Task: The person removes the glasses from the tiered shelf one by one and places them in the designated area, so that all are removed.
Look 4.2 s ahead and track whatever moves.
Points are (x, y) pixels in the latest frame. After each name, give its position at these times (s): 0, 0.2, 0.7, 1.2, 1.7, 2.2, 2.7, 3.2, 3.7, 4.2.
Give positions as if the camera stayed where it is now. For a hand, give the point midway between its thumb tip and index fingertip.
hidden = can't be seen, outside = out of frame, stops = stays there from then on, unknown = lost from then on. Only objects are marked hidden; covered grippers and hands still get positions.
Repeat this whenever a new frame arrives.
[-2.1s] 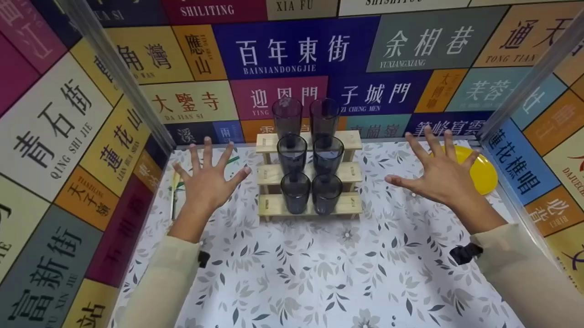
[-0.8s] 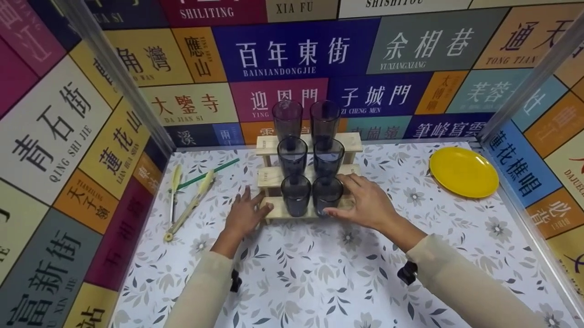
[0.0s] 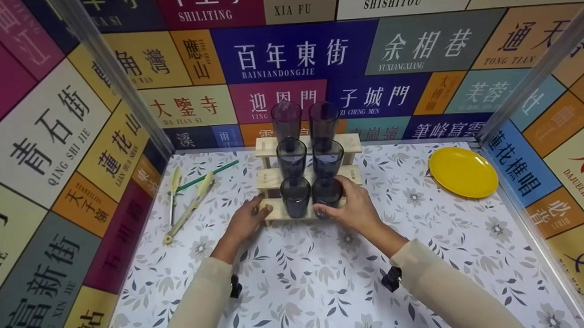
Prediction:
smoky blue drinking glass: (326, 197) (326, 197) (331, 195) (352, 193) (378, 187) (391, 186) (389, 188) stops
right hand: (328, 188) (328, 188) (333, 186) (355, 184) (380, 176) (397, 171) (393, 174) stops

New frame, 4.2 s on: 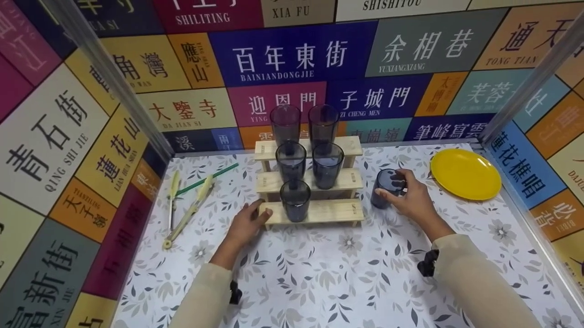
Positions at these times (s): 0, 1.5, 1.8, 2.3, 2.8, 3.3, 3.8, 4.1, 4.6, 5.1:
right hand: (392, 176) (389, 169) (379, 171) (355, 185) (332, 200) (310, 198) (300, 191) stops

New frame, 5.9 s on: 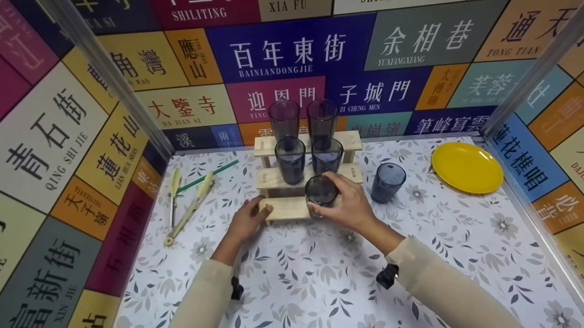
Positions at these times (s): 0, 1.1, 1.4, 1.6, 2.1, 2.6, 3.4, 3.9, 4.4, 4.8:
smoky blue drinking glass: (320, 195) (367, 192) (378, 195) (386, 197) (407, 198) (423, 190) (418, 181) stops
right hand: (320, 186) (368, 180) (379, 184) (387, 185) (409, 186) (425, 178) (422, 167) (417, 169) (421, 167) (423, 160)

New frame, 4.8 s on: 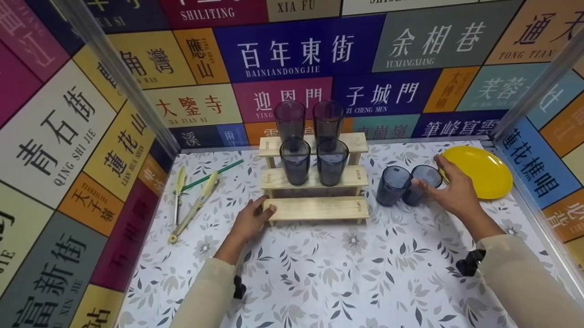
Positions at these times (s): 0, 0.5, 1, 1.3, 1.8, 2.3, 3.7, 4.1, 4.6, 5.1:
smoky blue drinking glass: (331, 162) (331, 162) (331, 162) (331, 162) (331, 162) (332, 162) (350, 157) (360, 157) (377, 166) (389, 178)
right hand: (430, 164) (410, 151) (375, 148) (357, 151) (340, 151) (331, 149) (350, 142) (360, 144) (377, 154) (391, 164)

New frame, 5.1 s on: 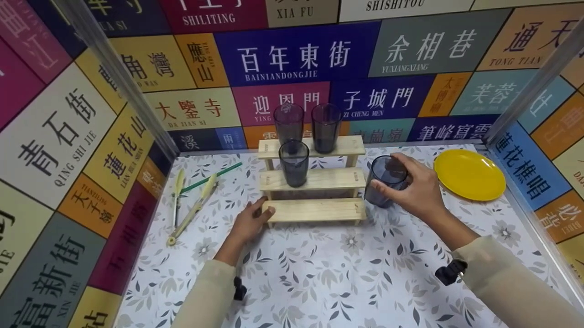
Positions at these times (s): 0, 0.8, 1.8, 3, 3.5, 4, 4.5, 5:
smoky blue drinking glass: (385, 179) (397, 204) (396, 211) (396, 210) (396, 211) (396, 211) (396, 210) (392, 208)
right hand: (387, 165) (399, 192) (398, 202) (399, 199) (398, 200) (398, 199) (398, 199) (402, 193)

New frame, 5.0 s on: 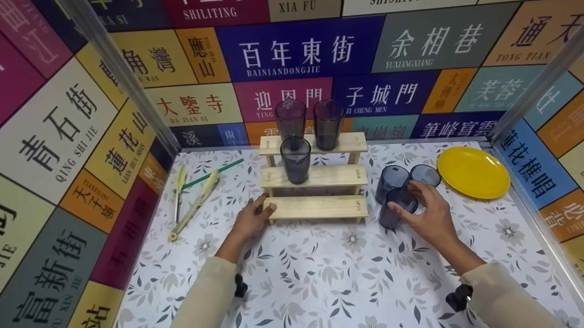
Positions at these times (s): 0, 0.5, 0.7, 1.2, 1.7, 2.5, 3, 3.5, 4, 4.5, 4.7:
smoky blue drinking glass: (296, 159) (296, 159) (296, 159) (296, 159) (296, 159) (296, 160) (297, 160) (303, 159) (315, 159) (330, 158) (335, 158)
right hand: (405, 190) (392, 176) (379, 169) (335, 157) (309, 150) (294, 146) (294, 146) (301, 144) (312, 144) (328, 142) (333, 143)

